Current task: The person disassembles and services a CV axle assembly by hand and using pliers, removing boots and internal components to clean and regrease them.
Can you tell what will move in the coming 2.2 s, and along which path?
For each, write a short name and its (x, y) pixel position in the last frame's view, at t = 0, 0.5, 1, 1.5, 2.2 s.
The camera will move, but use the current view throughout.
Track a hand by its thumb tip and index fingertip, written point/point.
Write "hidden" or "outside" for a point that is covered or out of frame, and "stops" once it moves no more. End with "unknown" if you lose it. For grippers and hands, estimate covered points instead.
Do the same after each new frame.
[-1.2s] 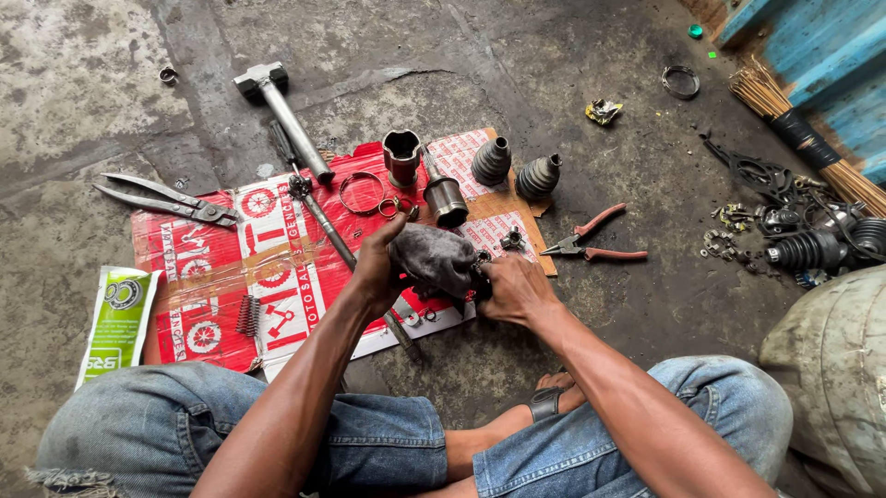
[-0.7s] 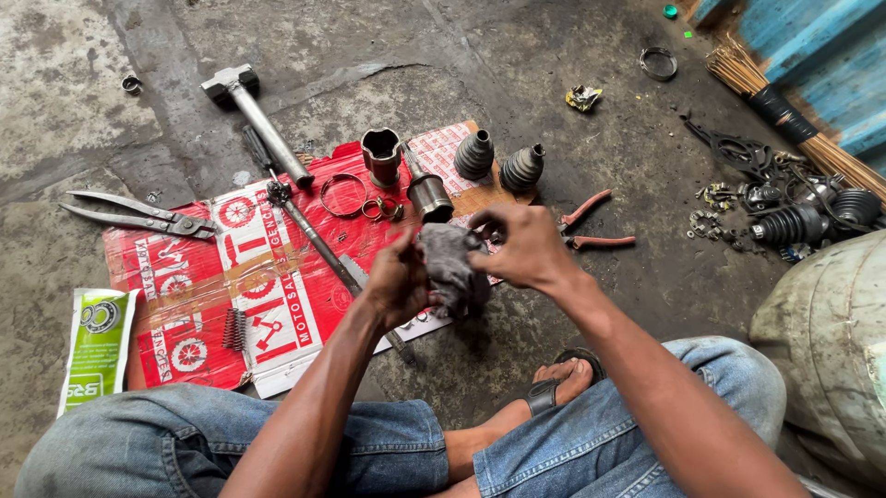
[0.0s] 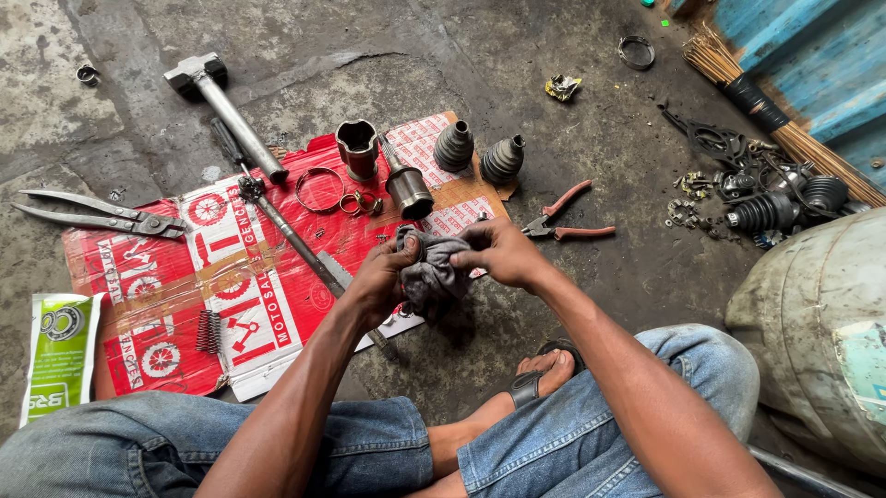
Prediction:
left hand: (418, 239)/(430, 242) (402, 226)/(423, 243) (422, 244)/(429, 252) (407, 231)/(416, 242) (424, 237)/(441, 254)
right hand: (455, 263)/(455, 256) (413, 265)/(418, 241) (426, 269)/(428, 239) (425, 249)/(419, 233) (462, 257)/(435, 239)

